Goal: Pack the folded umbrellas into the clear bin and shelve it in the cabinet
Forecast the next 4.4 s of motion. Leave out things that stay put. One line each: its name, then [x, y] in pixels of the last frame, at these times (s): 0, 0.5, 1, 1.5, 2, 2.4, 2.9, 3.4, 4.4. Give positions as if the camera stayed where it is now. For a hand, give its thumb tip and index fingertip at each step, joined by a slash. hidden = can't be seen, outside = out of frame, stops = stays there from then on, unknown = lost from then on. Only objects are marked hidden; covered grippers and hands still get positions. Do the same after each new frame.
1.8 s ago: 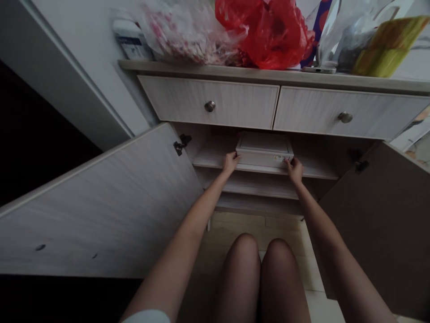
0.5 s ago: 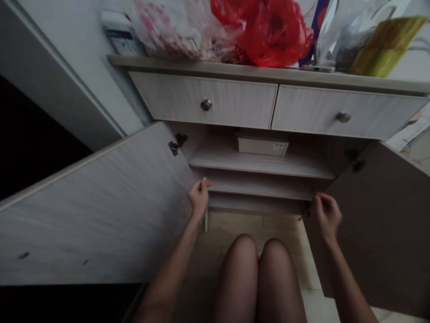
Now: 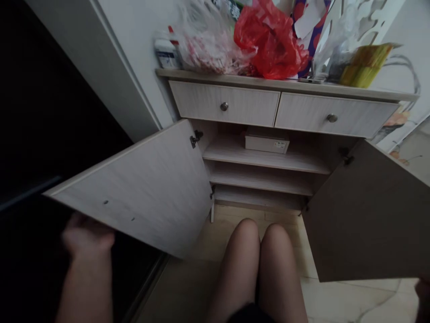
left wood-grain cabinet door: [163, 192] [187, 191] [227, 171] [230, 166] stops
right wood-grain cabinet door: [352, 208] [342, 205] [310, 178] [311, 173] [312, 170] [311, 170] [311, 169] [313, 173] [309, 173]

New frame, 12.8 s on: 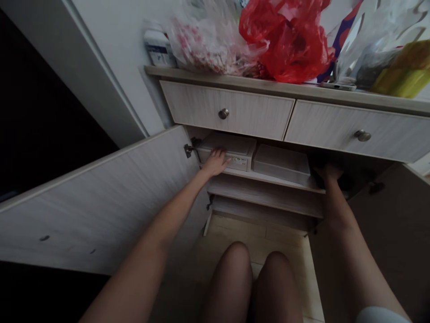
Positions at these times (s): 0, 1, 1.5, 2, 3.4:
white cardboard box: [230, 153] [228, 152] [222, 160] [222, 160] hidden
left wood-grain cabinet door: [111, 211] [111, 211] [124, 211] [156, 216] [231, 179]
right wood-grain cabinet door: [380, 238] [380, 238] [380, 247] [381, 256] [325, 196]
left hand: [229, 159]/[227, 151] [229, 153]/[227, 145] outside [58, 266]/[97, 239] [269, 174]/[269, 172]
right hand: [314, 164]/[326, 161] [327, 229]/[324, 207] unknown

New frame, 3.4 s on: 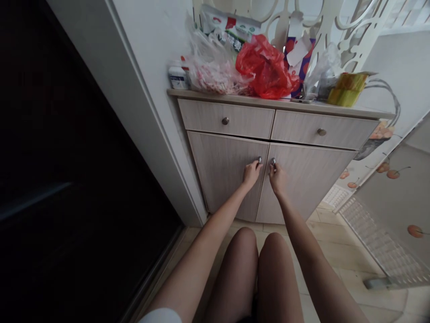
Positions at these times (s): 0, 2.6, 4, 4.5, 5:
left wood-grain cabinet door: [230, 176] [228, 176] [185, 201] [157, 203] [149, 191]
right wood-grain cabinet door: [306, 182] [303, 185] [347, 226] [359, 225] [374, 225]
left hand: [261, 166]/[261, 165] [260, 162]/[259, 163] [164, 212]/[168, 214] [118, 205]/[122, 210] [207, 190]/[200, 181]
right hand: [272, 165]/[271, 167] [269, 163]/[270, 162] [391, 249]/[380, 255] unknown

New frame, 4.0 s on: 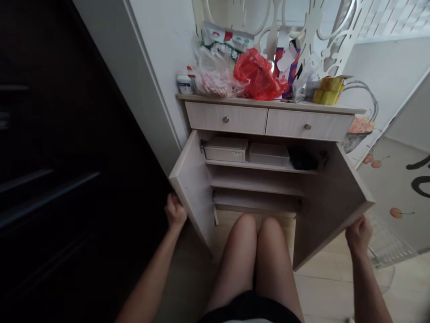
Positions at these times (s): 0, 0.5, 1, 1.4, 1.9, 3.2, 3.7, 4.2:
left wood-grain cabinet door: [193, 188] [170, 189] [169, 176] stops
right wood-grain cabinet door: [331, 205] [338, 201] [346, 197] stops
clear plastic bin: [269, 153] [269, 153] [269, 153] [268, 153] [267, 158] [261, 210] stops
dark patterned folded umbrella: hidden hidden hidden hidden hidden [295, 155] [285, 161] [261, 201]
left hand: [178, 194]/[179, 197] [142, 187]/[144, 193] [212, 175]/[206, 168] [256, 156]/[259, 156] [250, 165]/[252, 167] [235, 208]/[237, 212] [236, 207]/[238, 211] [236, 206]/[238, 208]

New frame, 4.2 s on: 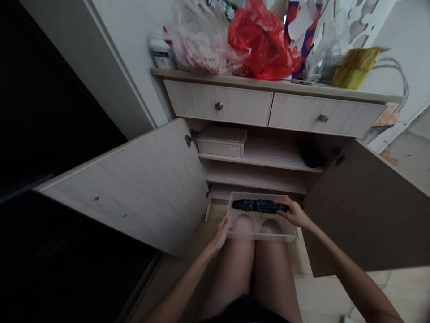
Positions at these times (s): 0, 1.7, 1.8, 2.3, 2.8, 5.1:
blue folded umbrella: hidden [278, 200] [267, 214] [256, 216] stops
navy patterned folded umbrella: hidden [316, 155] [316, 155] [316, 155] [312, 152] [262, 226]
left hand: [231, 214]/[234, 213] [232, 212]/[234, 212] [232, 212]/[233, 210] [230, 213]/[233, 213] [228, 214]/[233, 216] [231, 150]/[231, 141]
right hand: [278, 212]/[272, 205] [301, 205]/[296, 198] [289, 217]/[283, 210] [280, 218]/[274, 212] [310, 162]/[316, 158] [287, 217]/[277, 211]

